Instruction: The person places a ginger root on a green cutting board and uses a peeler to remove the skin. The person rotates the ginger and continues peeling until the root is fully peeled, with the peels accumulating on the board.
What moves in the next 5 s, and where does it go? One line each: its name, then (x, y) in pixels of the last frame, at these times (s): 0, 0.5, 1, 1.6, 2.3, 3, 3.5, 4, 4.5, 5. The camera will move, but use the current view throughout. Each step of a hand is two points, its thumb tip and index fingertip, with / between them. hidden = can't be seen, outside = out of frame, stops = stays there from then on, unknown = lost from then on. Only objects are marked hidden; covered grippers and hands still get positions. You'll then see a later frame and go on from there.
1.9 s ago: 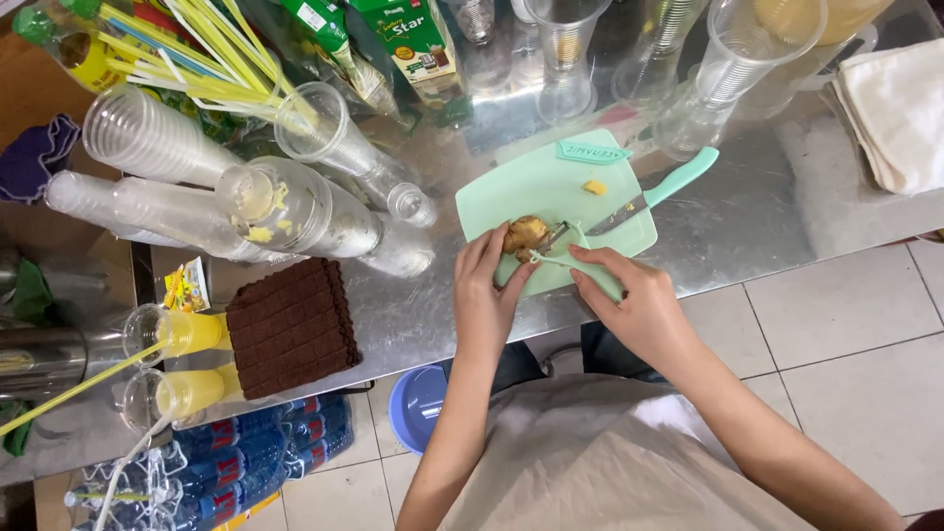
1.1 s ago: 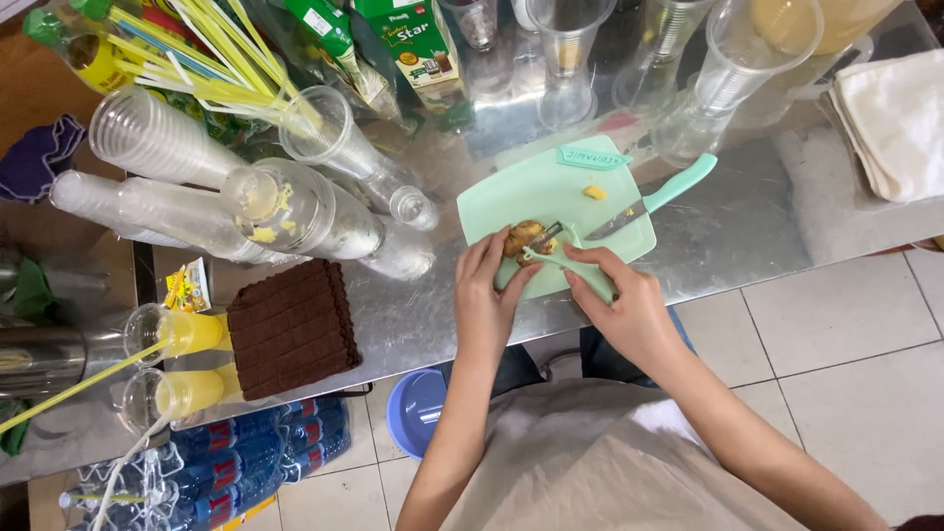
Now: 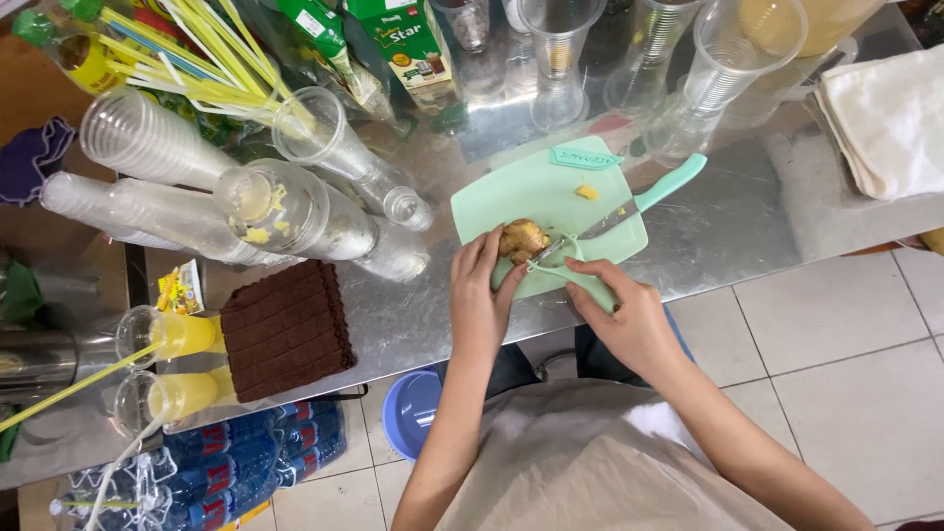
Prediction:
mint green peeler: (574, 273) (566, 257) (573, 251) (570, 258) (565, 259) (569, 260) (574, 258) (586, 245) (588, 242) (593, 241)
right hand: (577, 290)/(573, 274) (572, 266)/(566, 245) (577, 259)/(571, 235) (571, 271)/(564, 254) (567, 270)/(559, 249) (571, 271)/(560, 251) (577, 268)/(567, 250) (594, 260)/(577, 250) (593, 259)/(577, 247) (613, 254)/(581, 244)

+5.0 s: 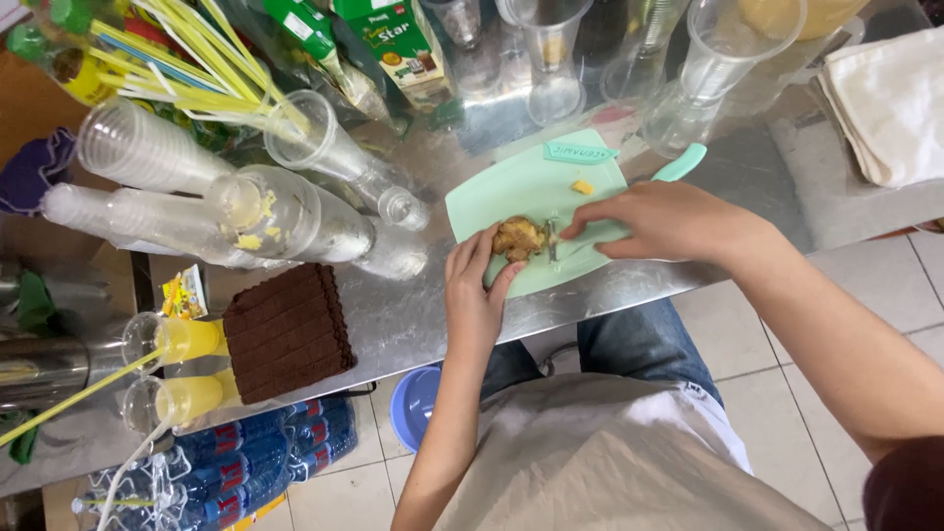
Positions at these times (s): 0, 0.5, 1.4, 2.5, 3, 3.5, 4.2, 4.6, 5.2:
mint green peeler: (587, 236) (589, 228) (528, 243) (529, 258) (532, 259) (533, 260) (535, 260) (536, 260) (533, 270)
right hand: (607, 249)/(575, 239) (595, 243)/(574, 222) (525, 252)/(514, 238) (531, 264)/(517, 251) (542, 269)/(519, 258) (539, 270)/(521, 253) (539, 269)/(521, 255) (543, 273)/(522, 260) (534, 278)/(524, 260)

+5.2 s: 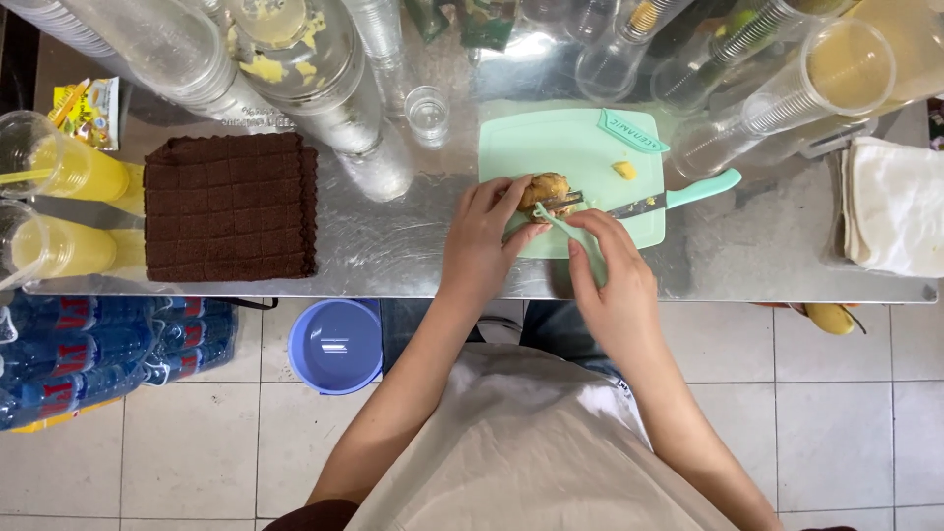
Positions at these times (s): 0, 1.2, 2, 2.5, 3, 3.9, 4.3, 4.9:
ginger root: (543, 192) (543, 195) (544, 194) (546, 195) (547, 198) (553, 189) (558, 191) (567, 191)
mint green peeler: (575, 235) (592, 232) (596, 234) (595, 239) (612, 247) (665, 230) (678, 228) (684, 231)
left hand: (545, 227)/(528, 179) (540, 225)/(526, 178) (540, 227)/(527, 178) (540, 226)/(528, 177) (543, 225)/(526, 177) (569, 234)/(560, 221) (577, 218)/(570, 219) (571, 198)/(555, 152)
right hand: (574, 243)/(569, 221) (587, 248)/(572, 230) (595, 251)/(577, 234) (591, 256)/(579, 233) (607, 258)/(598, 240) (661, 243)/(663, 230) (675, 241)/(676, 228) (667, 250)/(700, 212)

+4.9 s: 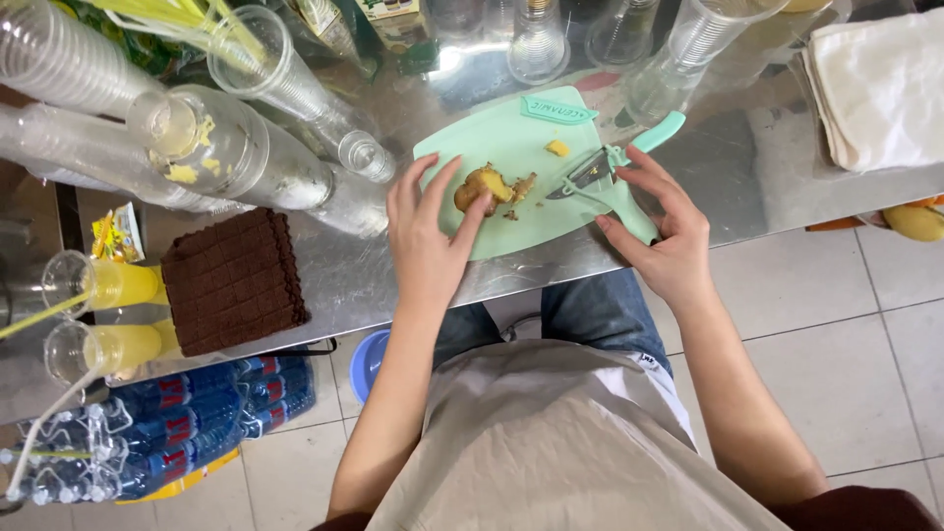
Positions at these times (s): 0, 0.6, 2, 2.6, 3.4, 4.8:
mint green peeler: (611, 195) (562, 217) (527, 183) (528, 181) (537, 177) (534, 185)
left hand: (487, 196)/(460, 158) (488, 216)/(465, 165) (477, 224)/(470, 171) stops
right hand: (601, 218)/(619, 172) (556, 224)/(554, 194) (517, 183)/(512, 169) (522, 190)/(515, 172) (525, 188)/(523, 172) (521, 199)/(523, 175)

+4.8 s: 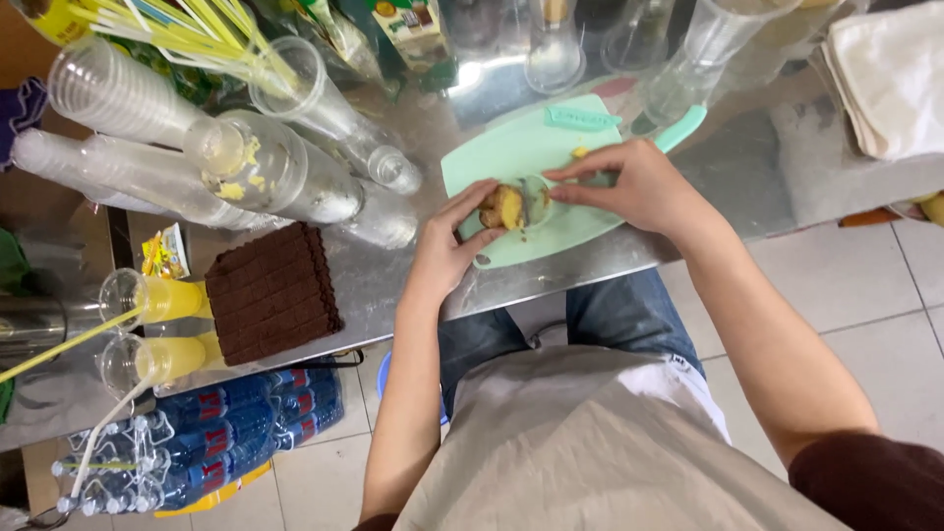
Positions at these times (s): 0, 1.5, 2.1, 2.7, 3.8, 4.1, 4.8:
mint green peeler: (558, 189) (559, 193) (558, 214) stops
right hand: (546, 203)/(547, 180) (550, 201)/(548, 183) (551, 226)/(556, 198) stops

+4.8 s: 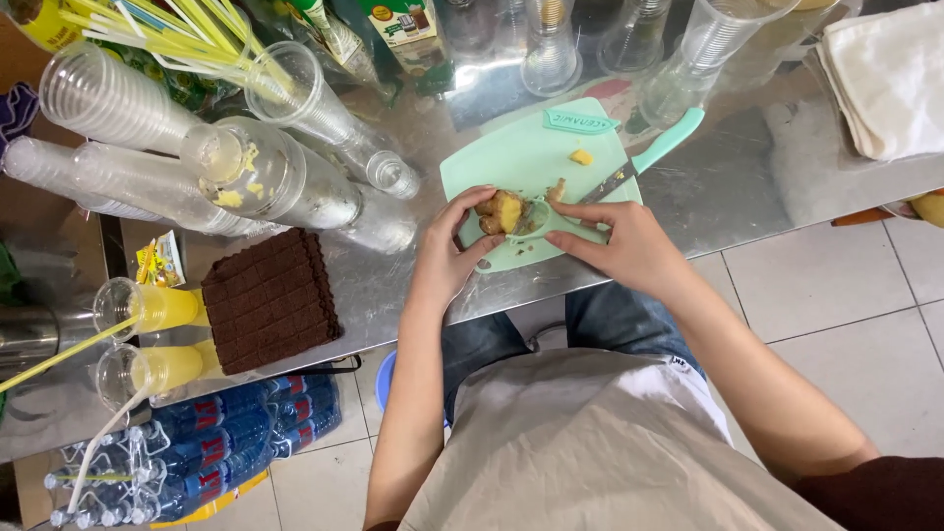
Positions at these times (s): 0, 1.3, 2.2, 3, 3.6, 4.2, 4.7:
mint green peeler: (558, 223) (560, 220) (553, 223) (558, 215) (579, 209) (588, 219) (553, 236)
left hand: (507, 240)/(494, 192) (508, 239)/(493, 192) (506, 238)/(491, 193) (507, 238)/(493, 192) (506, 235)/(493, 191) (481, 198)/(485, 201) (483, 215)/(472, 197)
right hand: (550, 236)/(553, 205) (552, 226)/(551, 202) (538, 235)/(541, 209) (541, 234)/(541, 202) (573, 234)/(569, 184) (585, 237)/(580, 196) (554, 252)/(542, 209)

